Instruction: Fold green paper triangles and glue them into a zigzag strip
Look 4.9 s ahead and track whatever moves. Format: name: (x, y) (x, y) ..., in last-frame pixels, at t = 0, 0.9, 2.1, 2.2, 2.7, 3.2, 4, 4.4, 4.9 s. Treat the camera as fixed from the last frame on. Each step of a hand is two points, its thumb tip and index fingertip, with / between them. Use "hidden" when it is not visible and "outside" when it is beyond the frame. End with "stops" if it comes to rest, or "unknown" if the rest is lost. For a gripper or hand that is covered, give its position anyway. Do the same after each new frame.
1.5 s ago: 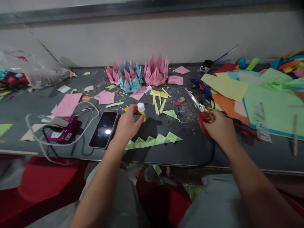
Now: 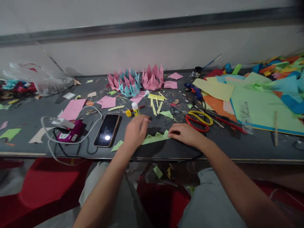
yellow glue stick: (135, 110) (135, 110) (135, 110) (135, 110) (135, 110) (135, 110) (203, 111) (174, 124) (164, 130)
green paper zigzag strip: (145, 139) (141, 140) (140, 138) (138, 134) (142, 138) (138, 140) (119, 138) (129, 131) (131, 134)
folded green paper triangle: (167, 114) (164, 114) (177, 110) (178, 110) (176, 126) (173, 127) (165, 129) stops
left hand: (147, 120)/(151, 123) (174, 149)/(169, 135) (162, 127)/(163, 127) (156, 123)/(158, 122) (164, 141)/(166, 142) (163, 144)/(166, 140) (145, 139)/(147, 139) (144, 139)/(151, 131) (155, 142)/(157, 138)
right hand: (168, 135)/(169, 137) (169, 116)/(169, 115) (181, 115)/(181, 115) (182, 115)/(182, 115) (180, 129)/(181, 129) (147, 115)/(134, 114) (183, 118)/(183, 111) (168, 127)/(170, 126) (158, 134)/(161, 132)

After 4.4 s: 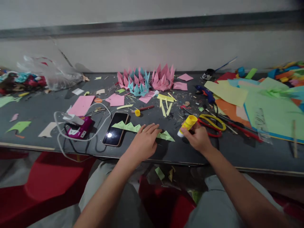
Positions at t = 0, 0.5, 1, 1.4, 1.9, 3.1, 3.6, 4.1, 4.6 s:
yellow glue stick: (187, 125) (175, 131) (179, 130) (191, 126) (189, 126) (188, 125) (188, 125) (185, 125) (171, 132)
green paper zigzag strip: (141, 130) (142, 133) (142, 133) (141, 132) (140, 132) (136, 137) (116, 164) (138, 144) (136, 145)
left hand: (153, 140)/(161, 131) (165, 143)/(167, 139) (166, 139)/(165, 141) (167, 139)/(168, 131) (166, 139)/(165, 134) (167, 142)/(166, 133) (164, 132)/(166, 132) (164, 143)/(168, 143) (165, 147)/(166, 147)
right hand: (180, 128)/(181, 127) (169, 136)/(170, 133) (175, 134)/(179, 135) (184, 127)/(184, 128) (182, 127)/(183, 129) (182, 126)/(183, 128) (182, 125)/(184, 128) (179, 126)/(181, 128) (167, 137)/(170, 135)

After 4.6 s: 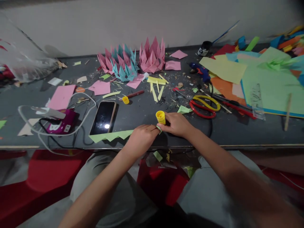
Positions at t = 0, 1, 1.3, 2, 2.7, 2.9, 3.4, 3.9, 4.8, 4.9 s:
yellow glue stick: (161, 118) (158, 103) (162, 106) stops
folded green paper triangle: (184, 110) (184, 110) (184, 110) (182, 111) (174, 122) (173, 124) (171, 120) (169, 122) (168, 119) (168, 119)
left hand: (156, 135)/(158, 134) (155, 133)/(160, 132) (155, 131)/(159, 129) (148, 125)/(152, 125) (157, 124)/(157, 123) (157, 123)/(157, 123) (158, 124)/(158, 123) (158, 125)/(159, 125) (159, 124)/(160, 117) (159, 124)/(160, 118)
right hand: (158, 124)/(162, 122) (164, 115)/(152, 105) (163, 116)/(156, 110) (187, 109)/(187, 107) (178, 122)/(179, 124) (177, 123)/(178, 125) (176, 122)/(176, 123) (173, 122)/(172, 124) (172, 118)/(173, 118) (172, 118)/(173, 118)

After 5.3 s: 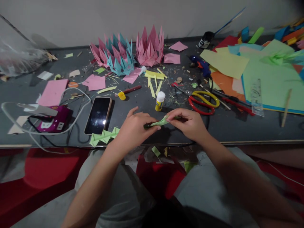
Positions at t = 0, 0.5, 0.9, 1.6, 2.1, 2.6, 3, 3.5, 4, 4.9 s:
green paper zigzag strip: (119, 132) (121, 132) (124, 131) (142, 116) (138, 124) (134, 123) (133, 129) (125, 133) (118, 140) (116, 143)
folded green paper triangle: (164, 121) (167, 124) (172, 122) (180, 113) (177, 119) (172, 121) (171, 122) (171, 123) (169, 124) (172, 128)
left hand: (159, 127)/(157, 125) (160, 125)/(163, 127) (159, 125)/(162, 128) (158, 119)/(161, 111) (165, 129)/(166, 120) (163, 126)/(165, 117) (164, 127)/(164, 120) (161, 127)/(161, 129) (161, 127)/(160, 129) (163, 133)/(162, 134)
right hand: (168, 120)/(168, 121) (171, 124)/(175, 124) (166, 124)/(163, 123) (174, 117)/(173, 108) (173, 120)/(171, 117) (170, 119)/(170, 117) (171, 119)/(170, 118) (168, 123)/(166, 124) (167, 122)/(166, 122) (167, 133)/(165, 128)

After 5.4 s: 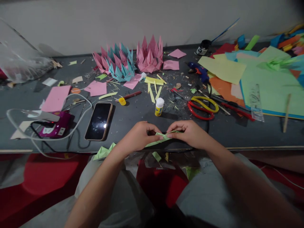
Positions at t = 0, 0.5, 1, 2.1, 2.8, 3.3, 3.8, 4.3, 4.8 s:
green paper zigzag strip: (115, 148) (111, 149) (111, 148) (115, 149) (116, 149) (116, 151) (127, 145) (143, 116) (134, 114)
folded green paper triangle: (173, 132) (178, 128) (177, 129) (172, 132) (173, 132) (170, 135) (173, 134) (178, 124) (169, 121)
left hand: (164, 137)/(162, 139) (158, 134)/(157, 136) (158, 134)/(158, 136) (162, 135)/(161, 137) (163, 136)/(163, 137) (163, 140)/(163, 145) (165, 137)/(162, 137) (158, 129)/(162, 127) (149, 120)/(154, 119)
right hand: (167, 136)/(167, 135) (173, 130)/(173, 128) (173, 132)/(172, 129) (168, 135)/(167, 132) (166, 135)/(166, 132) (166, 138)/(162, 135) (173, 134)/(165, 137) (169, 125)/(168, 123) (172, 121)/(167, 119)

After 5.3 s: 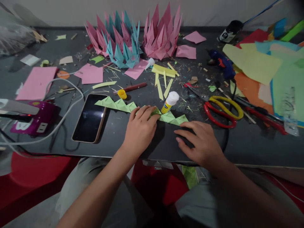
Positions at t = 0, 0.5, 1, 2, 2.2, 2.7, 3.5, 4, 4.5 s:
right hand: (180, 136)/(175, 132) (180, 135)/(179, 134) (170, 140)/(165, 128) (170, 141)/(166, 129) (170, 141)/(167, 129) (171, 140)/(168, 133) (174, 138)/(168, 132) (178, 136)/(175, 140) (172, 142)/(168, 139)

